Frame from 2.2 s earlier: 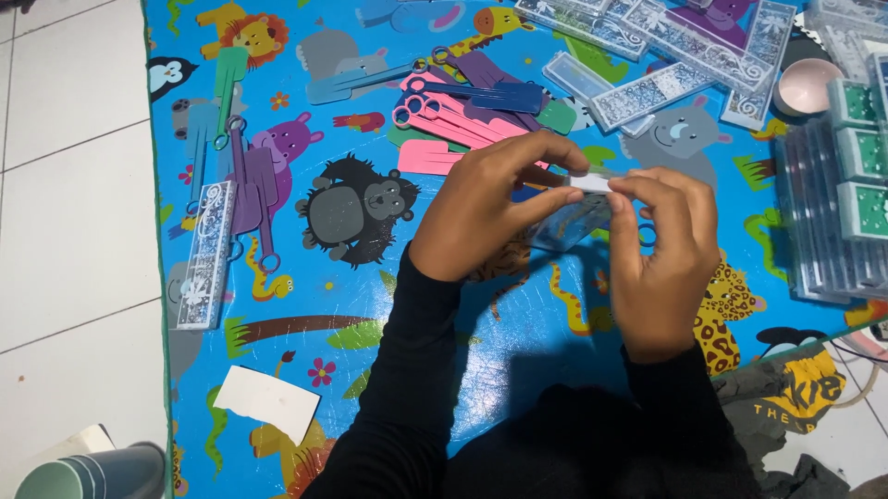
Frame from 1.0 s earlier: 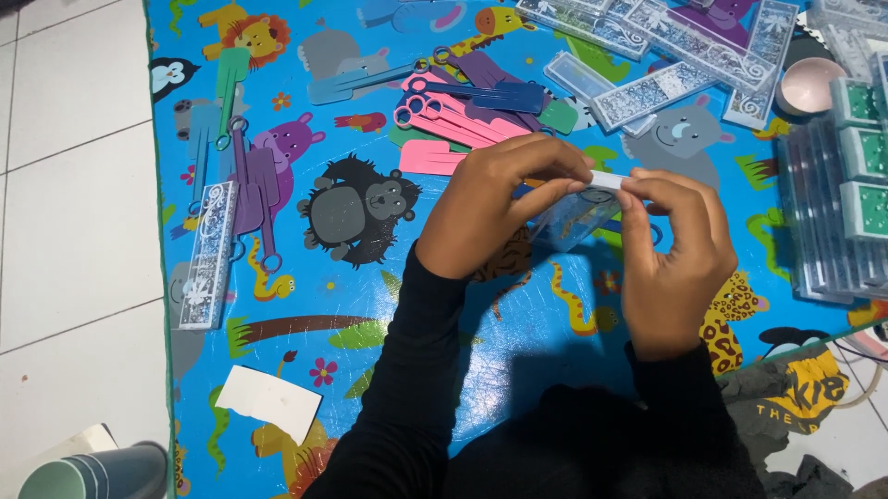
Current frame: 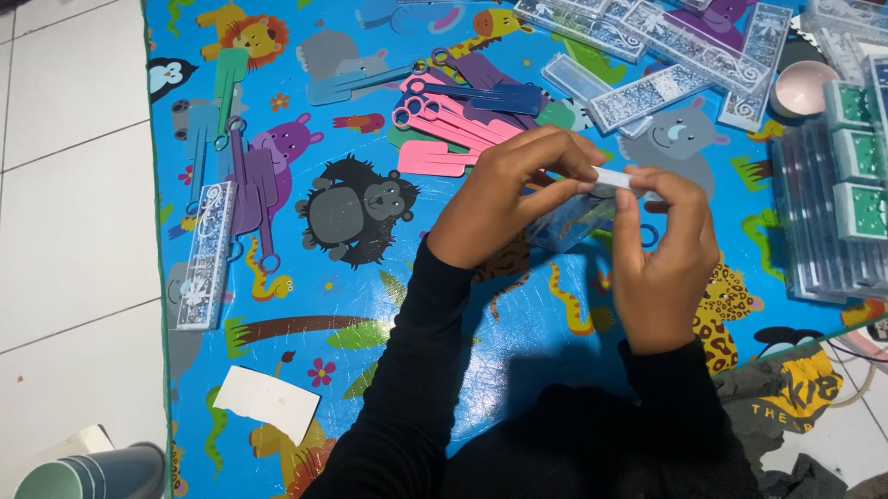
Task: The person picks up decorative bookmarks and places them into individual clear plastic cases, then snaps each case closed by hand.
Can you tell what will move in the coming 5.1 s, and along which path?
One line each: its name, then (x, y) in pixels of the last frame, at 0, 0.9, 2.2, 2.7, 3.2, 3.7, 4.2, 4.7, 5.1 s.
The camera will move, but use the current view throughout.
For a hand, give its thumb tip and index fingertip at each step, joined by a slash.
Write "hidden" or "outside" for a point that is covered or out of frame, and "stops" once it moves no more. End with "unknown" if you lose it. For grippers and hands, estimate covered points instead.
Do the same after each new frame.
clear decorated case with navy bookmark: (583, 209) (625, 199) (612, 208) (613, 211) (616, 209) (619, 212) (625, 213) (625, 211) (618, 207)
left hand: (588, 193)/(584, 182) (548, 137)/(561, 103) (526, 163)/(561, 135) (524, 180)/(575, 137) (535, 169)/(573, 152) (540, 176)/(581, 165) (539, 175)/(587, 148) (541, 193)/(592, 148) (531, 185)/(579, 150)
right hand: (620, 196)/(642, 179) (704, 242)/(706, 246) (694, 248)/(700, 253) (696, 249)/(704, 254) (695, 250)/(702, 256) (697, 250)/(705, 258) (704, 250)/(709, 259) (703, 251)/(709, 258) (697, 251)/(702, 252)

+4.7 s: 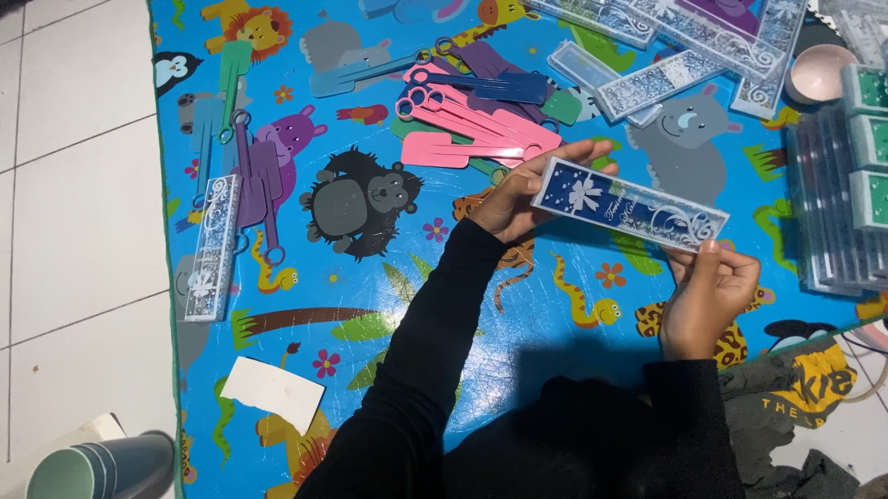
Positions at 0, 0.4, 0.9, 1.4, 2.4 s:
clear decorated case with navy bookmark: (630, 205) (623, 201) (608, 190) (604, 188) (605, 195)
left hand: (542, 187)/(596, 139) (532, 178)/(582, 141) (517, 152)/(548, 137) stops
right hand: (712, 246)/(718, 253) (706, 246)/(711, 246) (685, 242)/(690, 237) (676, 244)/(698, 231) (659, 253)/(698, 240)

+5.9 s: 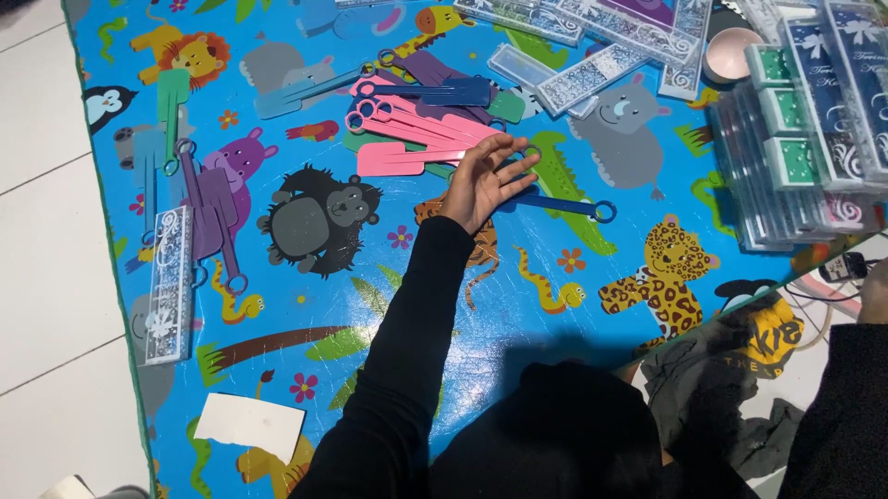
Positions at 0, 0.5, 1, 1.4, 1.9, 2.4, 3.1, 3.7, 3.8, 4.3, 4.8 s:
empty clear decorated case: (592, 78) (592, 78) (592, 78) (592, 78) (592, 78) (607, 85) (607, 126) (505, 188) (511, 198) (519, 205) (522, 172)
left hand: (486, 143)/(508, 141) (487, 143)/(511, 140) (485, 148)/(508, 143) (488, 160)/(502, 154) (570, 158)/(560, 129) (592, 108)/(580, 72) (567, 168)/(559, 123) (529, 206)/(524, 188) (532, 220)/(531, 191) (543, 242)/(546, 186) (525, 203)/(522, 185)

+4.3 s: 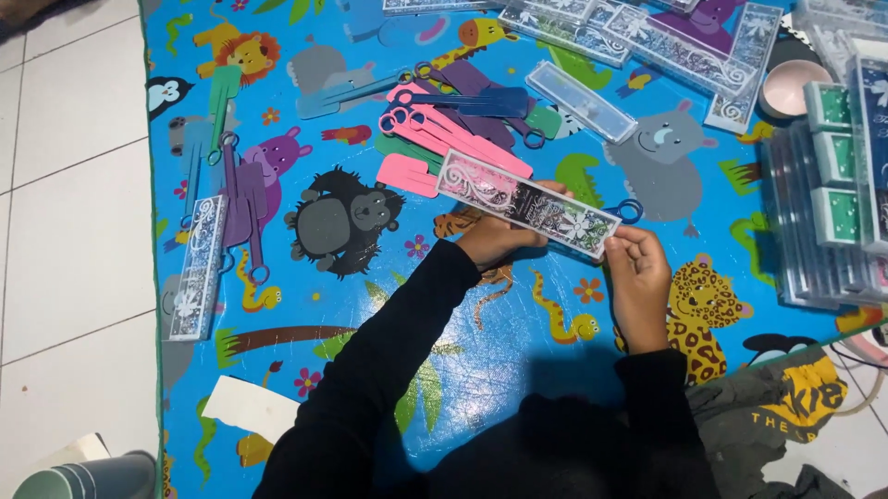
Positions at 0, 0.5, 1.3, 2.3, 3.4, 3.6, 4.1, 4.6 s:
empty clear decorated case: (529, 205) (538, 173) (560, 167) (554, 205) (557, 202) stops
left hand: (550, 245)/(561, 189) (541, 205)/(543, 187) (519, 193)/(541, 141) (517, 192)/(550, 177) stops
right hand: (613, 239)/(612, 228) (596, 244)/(608, 232) (615, 241)/(616, 221) (628, 237)/(628, 226) (614, 240)/(630, 232) (615, 240)/(629, 240) (618, 235)/(629, 234) (619, 236)/(633, 224)

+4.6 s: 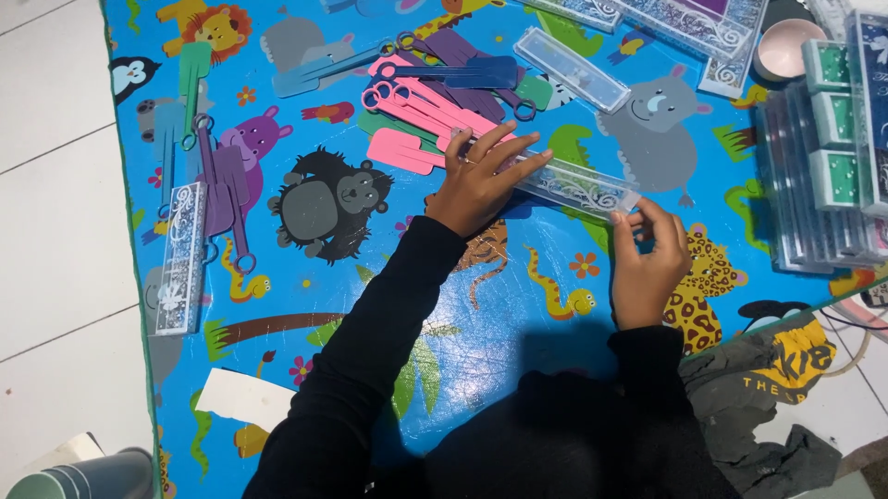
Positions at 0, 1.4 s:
empty clear decorated case: (559, 179) (589, 152)
left hand: (517, 169)/(548, 155) (496, 148)/(454, 85)
right hand: (620, 214)/(635, 202) (660, 214)/(666, 206)

